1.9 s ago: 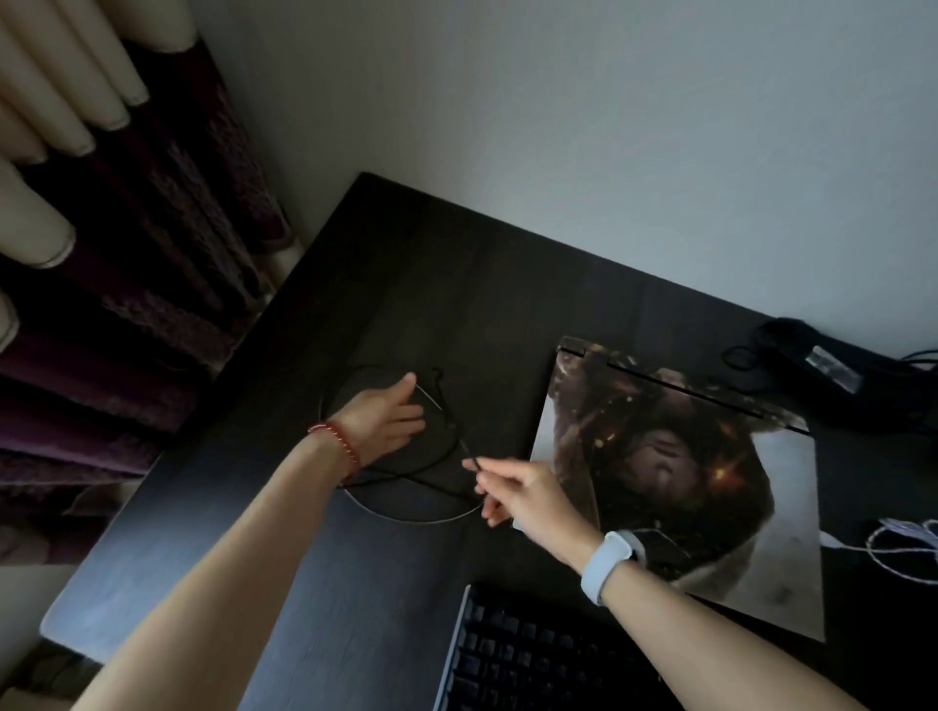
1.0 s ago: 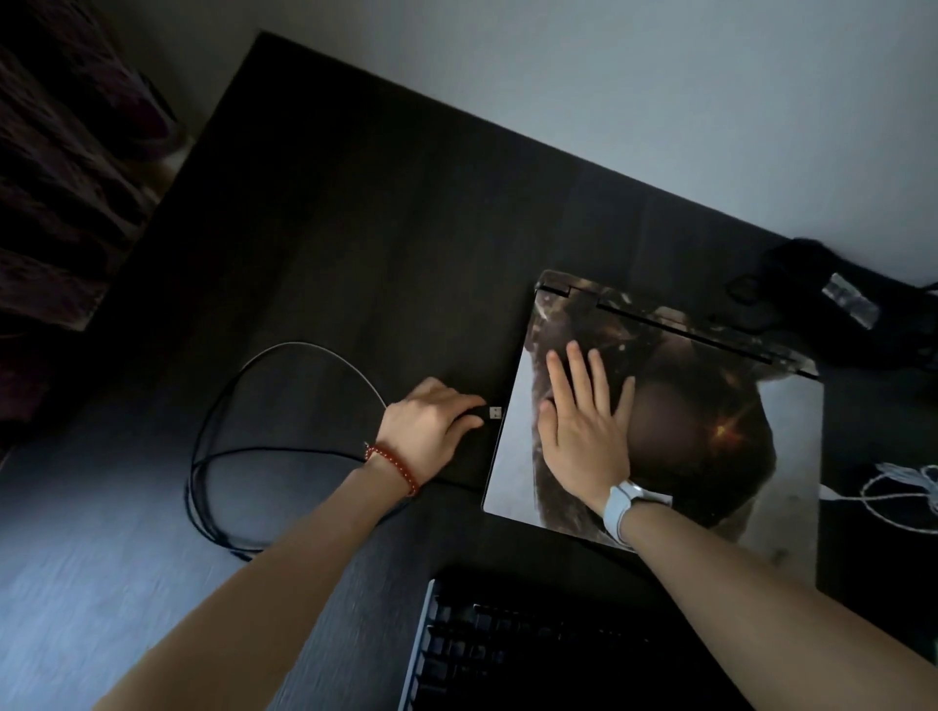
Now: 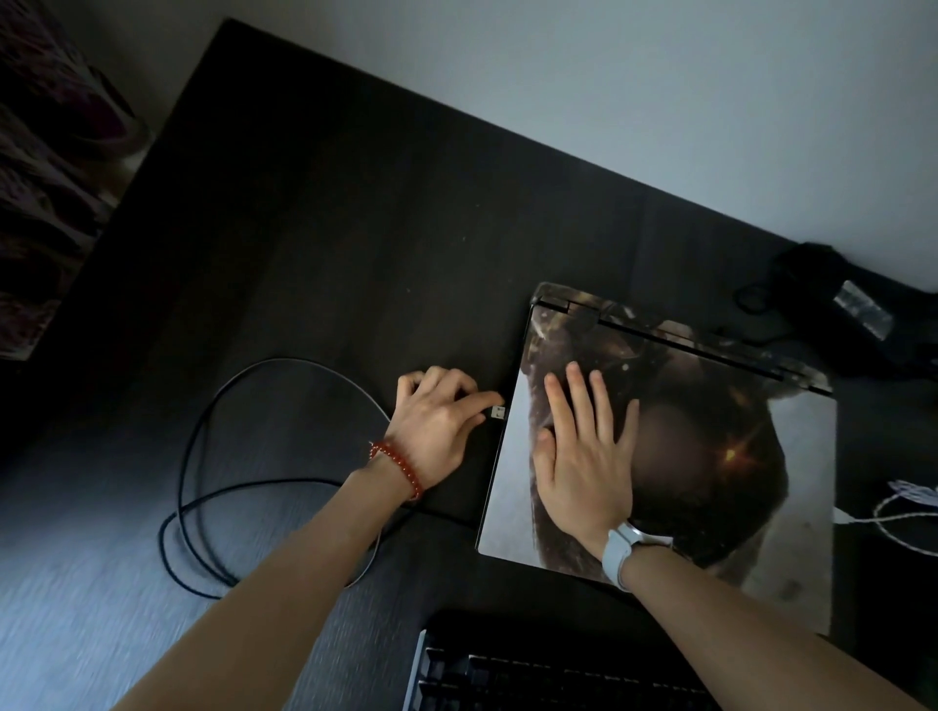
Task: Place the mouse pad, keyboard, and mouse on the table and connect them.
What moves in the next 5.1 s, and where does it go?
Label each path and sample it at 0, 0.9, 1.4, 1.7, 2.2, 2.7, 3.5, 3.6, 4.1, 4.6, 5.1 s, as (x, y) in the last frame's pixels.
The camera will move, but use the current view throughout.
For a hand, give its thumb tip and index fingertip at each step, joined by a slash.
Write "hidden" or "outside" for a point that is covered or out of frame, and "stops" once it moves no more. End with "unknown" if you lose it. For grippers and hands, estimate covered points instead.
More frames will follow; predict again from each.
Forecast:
black USB keyboard cable: (278, 479) (282, 480) (277, 480) (279, 473) (281, 472) (281, 472) (271, 468) (272, 465) (287, 430) (300, 413) (297, 407)
left hand: (472, 413)/(495, 397) (467, 437)/(493, 408) (472, 422)/(489, 407) (471, 422)/(487, 409) (471, 423)/(485, 409) (466, 405)/(469, 375) (478, 424)/(479, 405) (478, 426)/(478, 408) (471, 428)/(482, 414) (476, 423)/(485, 409) (480, 423)/(487, 408)

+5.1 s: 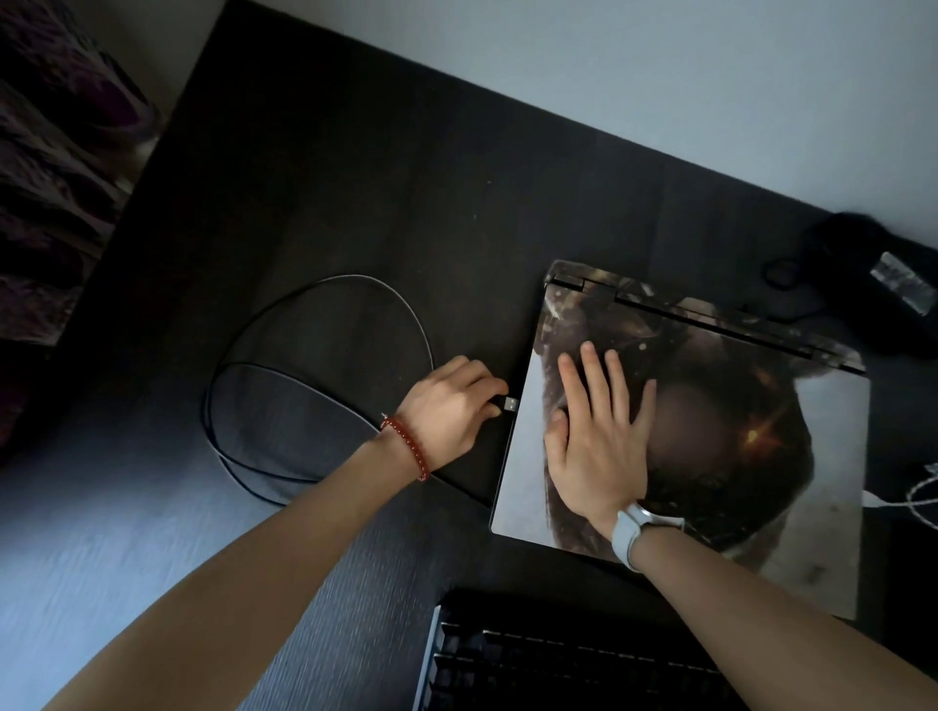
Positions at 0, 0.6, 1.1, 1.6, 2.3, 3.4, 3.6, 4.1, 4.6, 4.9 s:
left hand: (492, 404)/(499, 389) (488, 407)/(499, 392) (486, 413)/(498, 397) (480, 384)/(489, 364) (483, 415)/(496, 391) (488, 420)/(495, 372) (481, 521)/(479, 474) (540, 651)/(520, 578) outside outside
right hand: (558, 412)/(564, 360) (569, 410)/(569, 354) (569, 410)/(571, 355) (567, 410)/(568, 355) (565, 408)/(567, 355) (563, 406)/(562, 355) (621, 498)/(622, 444) outside/(801, 662) outside outside

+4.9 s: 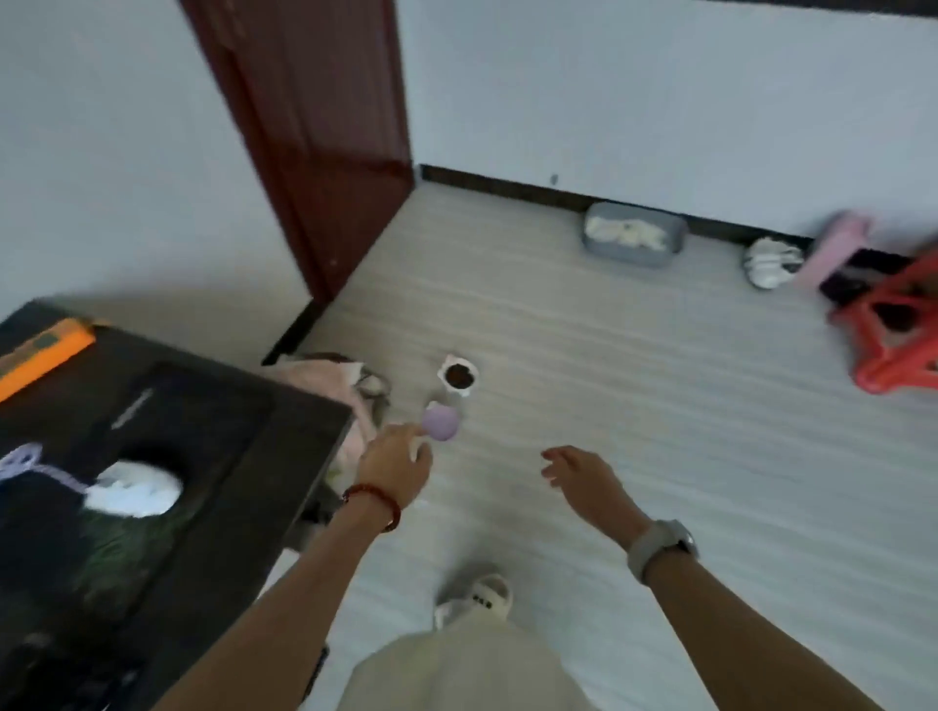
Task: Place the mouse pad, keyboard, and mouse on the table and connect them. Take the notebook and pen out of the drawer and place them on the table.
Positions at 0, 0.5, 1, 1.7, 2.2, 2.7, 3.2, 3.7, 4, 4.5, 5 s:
left hand: (423, 446)/(422, 435) (874, 274)/(866, 278) outside outside outside outside outside outside outside outside outside
right hand: (552, 460)/(538, 459) outside outside outside outside outside outside outside outside outside outside

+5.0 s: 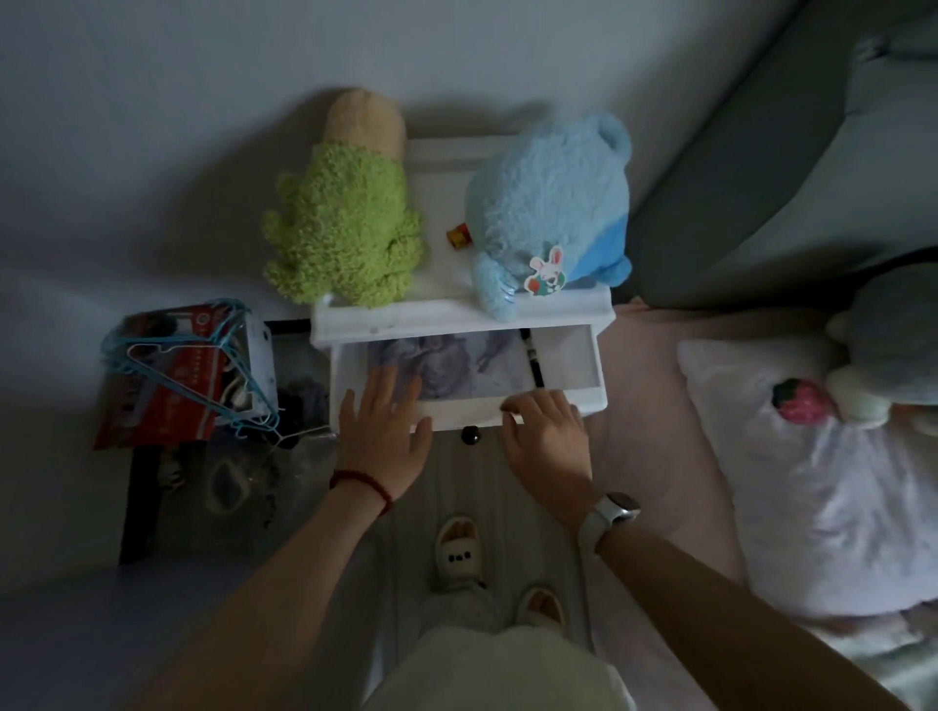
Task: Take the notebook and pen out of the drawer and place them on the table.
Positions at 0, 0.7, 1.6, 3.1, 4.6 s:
white drawer with black knob: (466, 378) (474, 417) (469, 420) (473, 416) (510, 511)
purple illustrated notebook: (447, 365) (447, 365) (484, 376) (408, 480) hidden
black pen: (532, 359) (532, 359) (552, 350) (428, 395) hidden
left hand: (425, 413)/(417, 367) (443, 483)/(437, 460) (456, 403)/(438, 364) (369, 371)/(388, 341) (646, 580)/(689, 510)
right hand: (507, 420)/(511, 414) (510, 465)/(507, 461) (533, 409)/(543, 406) (535, 530)/(492, 495) (882, 630)/outside

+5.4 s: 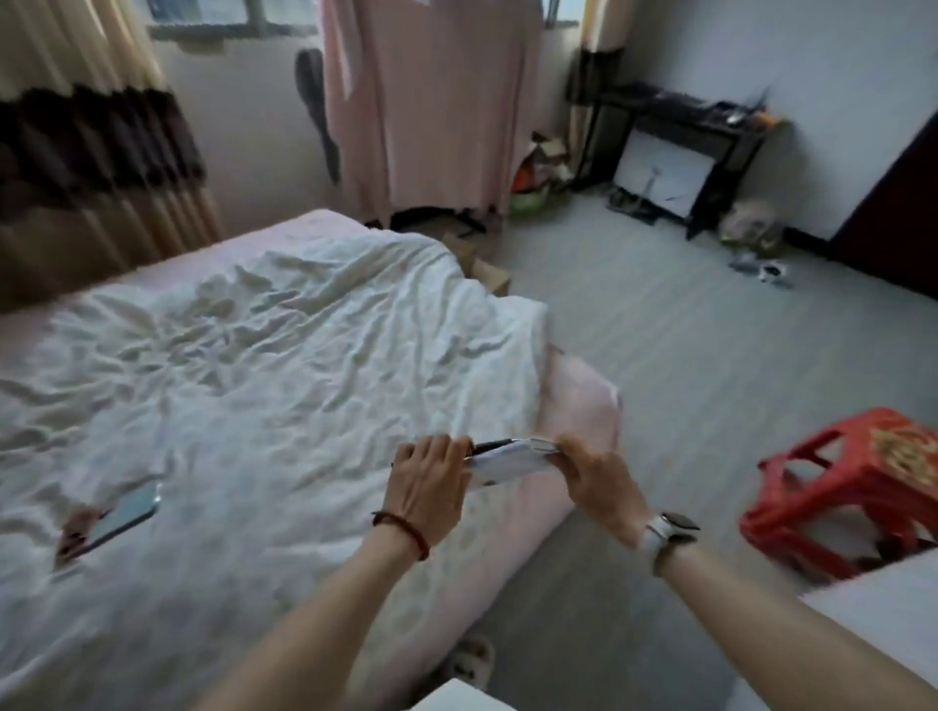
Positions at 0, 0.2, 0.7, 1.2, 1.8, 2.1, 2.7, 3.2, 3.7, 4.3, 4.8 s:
purple illustrated notebook: (501, 462) (596, 419) (742, 321) (788, 232) (743, 159) (723, 139) (673, 99) (659, 80) (635, 91) (630, 100) (632, 102)
black pen: (481, 449) (568, 390) (698, 283) (740, 207) (711, 131) (701, 111) (646, 81) (639, 65) (623, 77) (622, 94) (626, 94)
left hand: (457, 492)/(463, 456) (554, 422)/(547, 401) (682, 291)/(684, 289) (730, 211)/(730, 214) (705, 134)/(705, 137) (696, 114)/(696, 116) (645, 83)/(643, 84) (637, 67)/(637, 68) (621, 78)/(621, 79) (622, 93)/(622, 95) (623, 93)/(623, 95)
right hand: (551, 460)/(552, 453) (648, 414)/(643, 408) (780, 316)/(779, 306) (808, 225)/(807, 221) (758, 151)/(756, 148) (739, 127)/(737, 125) (685, 89)/(683, 88) (671, 69)/(671, 69) (645, 82)/(644, 86) (628, 100)/(629, 98) (628, 103)/(629, 100)

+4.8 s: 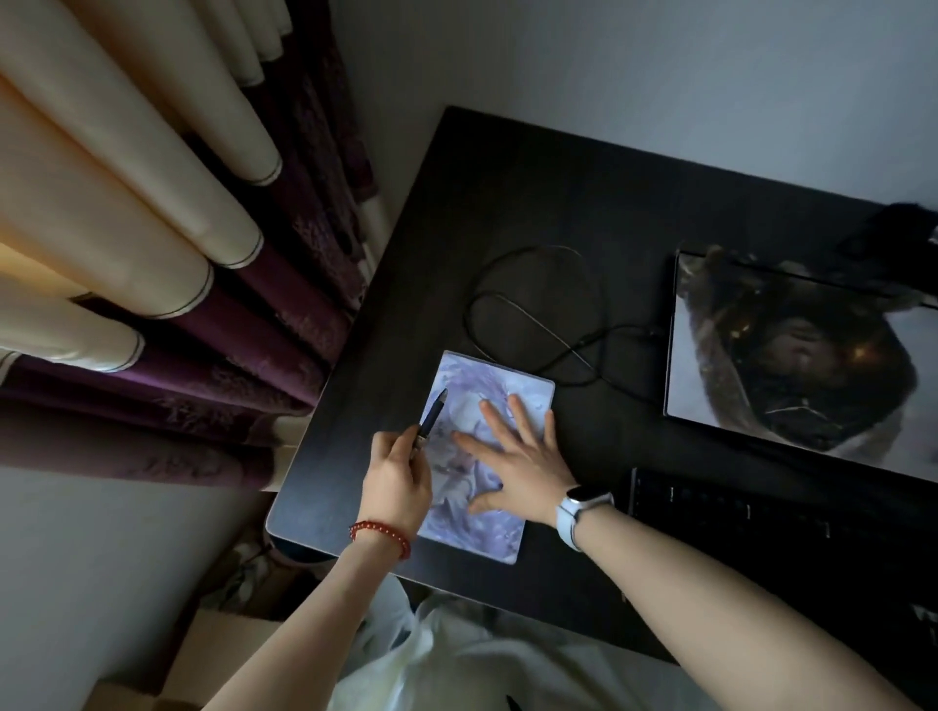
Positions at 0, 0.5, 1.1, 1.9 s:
purple illustrated notebook: (481, 456) (465, 422) (467, 422) (460, 429)
black pen: (428, 421) (478, 422) (547, 443) (526, 461)
left hand: (415, 452)/(411, 427) (465, 451)/(454, 449) (503, 449)/(488, 402) (487, 477)/(459, 413)
right hand: (469, 501)/(457, 428) (501, 415)/(500, 431) (547, 397)/(547, 399) (542, 426)/(536, 394)

